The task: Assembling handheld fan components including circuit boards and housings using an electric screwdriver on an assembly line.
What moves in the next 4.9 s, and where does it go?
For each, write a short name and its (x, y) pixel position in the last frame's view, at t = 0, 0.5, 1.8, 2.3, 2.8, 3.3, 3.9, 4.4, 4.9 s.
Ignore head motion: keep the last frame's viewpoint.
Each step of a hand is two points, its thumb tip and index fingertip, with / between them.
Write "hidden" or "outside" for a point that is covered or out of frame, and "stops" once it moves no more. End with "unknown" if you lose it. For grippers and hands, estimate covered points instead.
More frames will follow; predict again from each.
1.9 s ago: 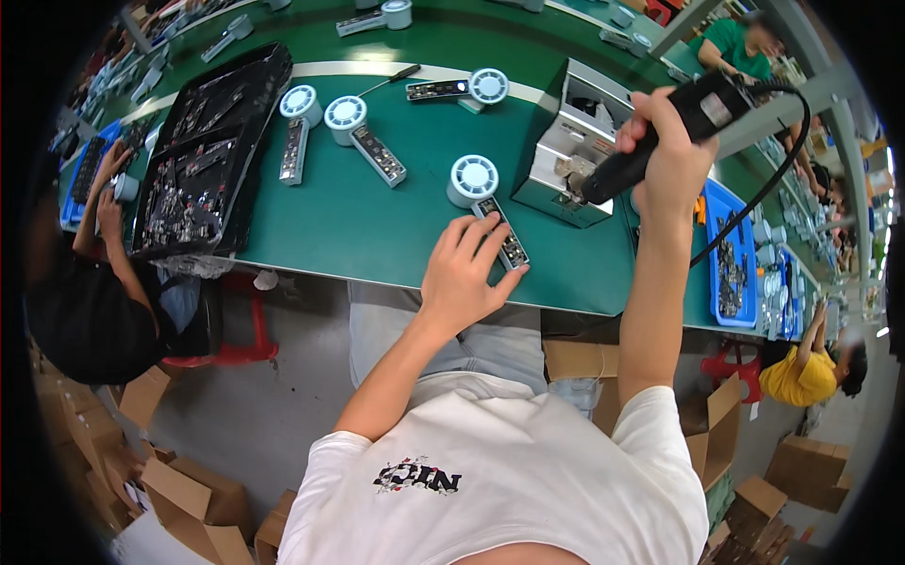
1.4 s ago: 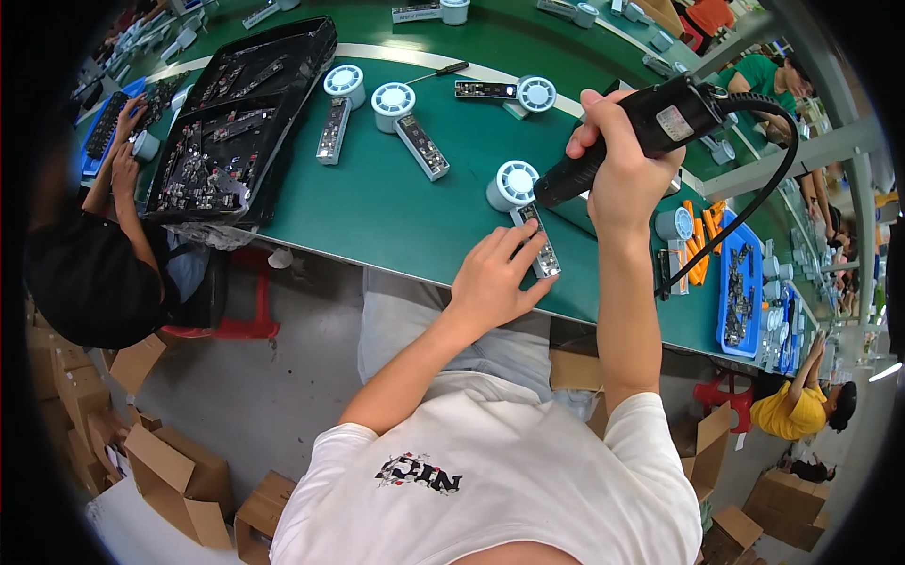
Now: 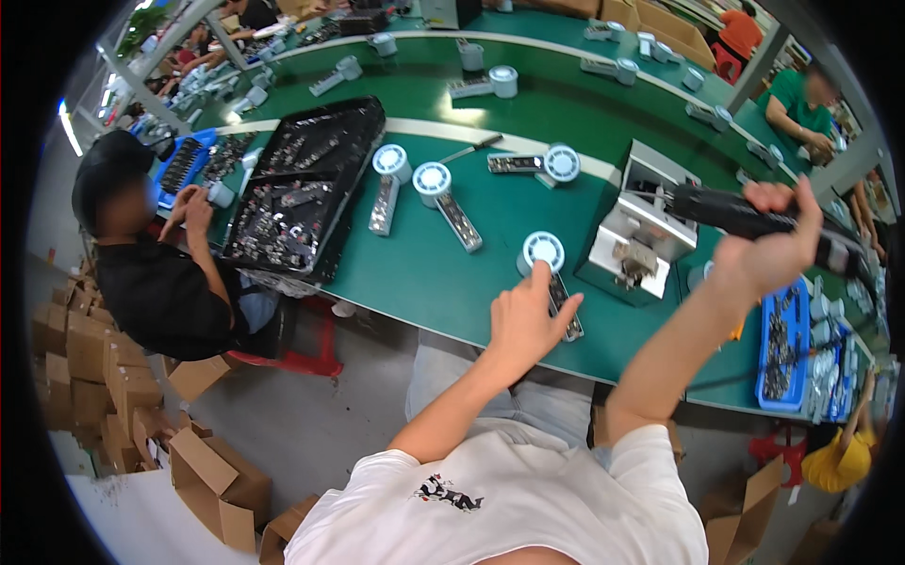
black electric screwdriver: (756, 223) (803, 266) (808, 271) (785, 282) (725, 213) (722, 210) (651, 239) (635, 236) (632, 227)
light blue handheld fan: (550, 280) (596, 99) (643, 135) stops
light blue handheld fan: (488, 85) (488, 85) (531, 82) (542, 287) stops
left hand: (569, 299)/(543, 285) (565, 124)/(561, 99) (514, 116)/(499, 107) (552, 323)/(529, 314) (545, 359)/(549, 319) (549, 358)/(550, 317) stops
right hand: (798, 179)/(788, 193) (850, 261)/(843, 248) (846, 257)/(840, 253) (812, 245)/(809, 235) (712, 160)/(716, 174) (691, 166)/(700, 183) (624, 198)/(638, 208) (594, 202)/(610, 208) (583, 206)/(599, 212)

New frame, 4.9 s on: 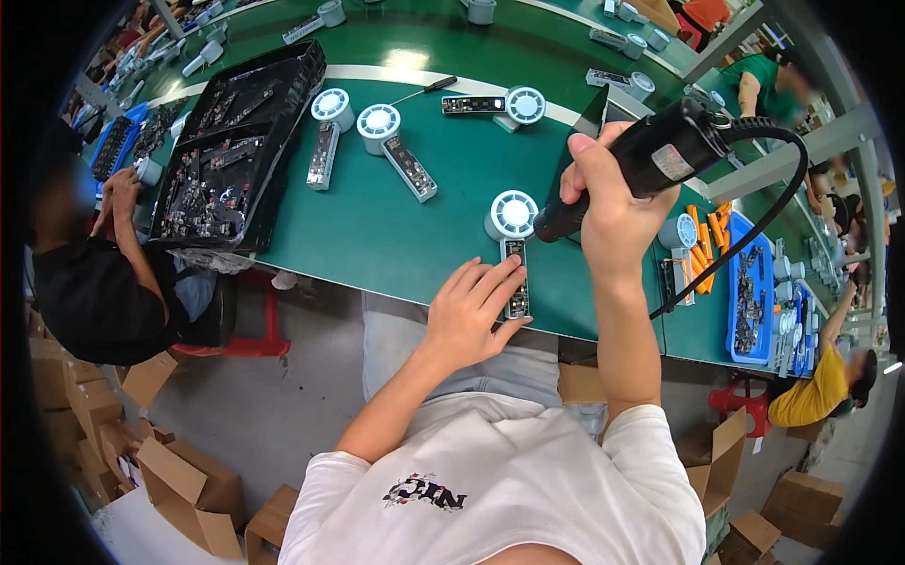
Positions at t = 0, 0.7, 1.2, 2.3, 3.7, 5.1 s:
black electric screwdriver: (633, 167) (630, 179) (657, 188) (709, 285) (697, 286) (677, 291)
left hand: (524, 318)/(522, 272) (521, 319)/(518, 269) (539, 320)/(534, 274) (544, 292)/(532, 272) stops
right hand: (575, 139)/(593, 147) (551, 190)/(577, 178) (647, 157)/(650, 149) (701, 234)/(710, 236) (702, 247)/(709, 246) (657, 255)/(674, 251)

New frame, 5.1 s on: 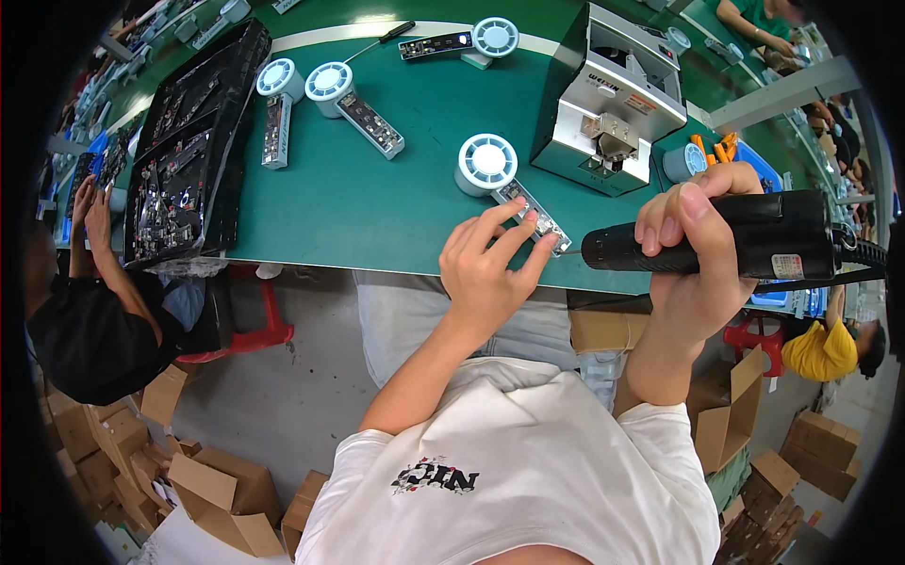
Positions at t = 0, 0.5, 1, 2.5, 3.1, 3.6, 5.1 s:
black electric screwdriver: (710, 237) (707, 232) (699, 240) (733, 233) (713, 212) (758, 167) (638, 105)
right hand: (682, 191)/(700, 186) (683, 182)/(692, 179) (650, 200)/(675, 196) (725, 179)/(742, 178) (676, 167)/(699, 173) (747, 101)/(747, 111) (554, 43)/(580, 65)

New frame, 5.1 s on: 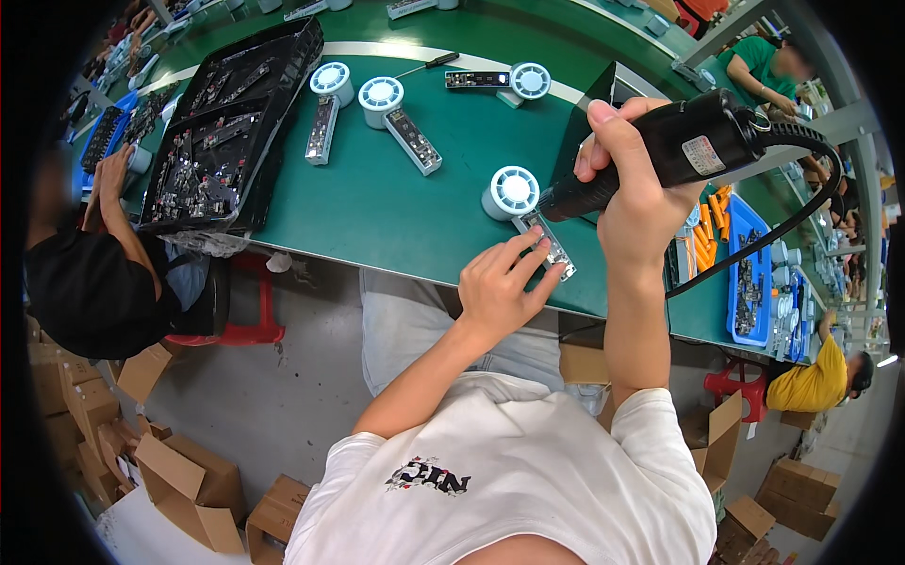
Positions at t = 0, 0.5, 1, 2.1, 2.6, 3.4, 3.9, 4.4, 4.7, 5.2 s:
black electric screwdriver: (648, 157) (648, 166) (638, 170) (635, 154) (758, 170) (789, 210) (798, 208) (799, 199) (800, 208) (785, 208)
light blue handheld fan: (526, 218) (526, 218) (525, 217) (530, 210) (518, 233) outside (640, 65) stops
light blue handheld fan: hidden hidden hidden (460, 10) (460, 10) (460, 10) (460, 10) (484, 13) (503, 13) (518, 217)
left hand: (555, 264)/(543, 249) (555, 266)/(544, 249) (553, 268)/(543, 250) (554, 261)/(543, 245) (570, 252)/(547, 225) (551, 24)/(571, 17) (583, 64)/(593, 66) (474, 22)/(466, 16) (499, 29)/(484, 27) (526, 245)/(503, 238)
right hand: (594, 104)/(610, 122) (580, 121)/(607, 125) (561, 132)/(592, 141) (547, 146)/(571, 137) (800, 139)/(790, 136) (834, 221)/(830, 204) (844, 221)/(839, 213) (854, 206)/(842, 199) (837, 199)/(830, 197) (789, 168)/(785, 163)

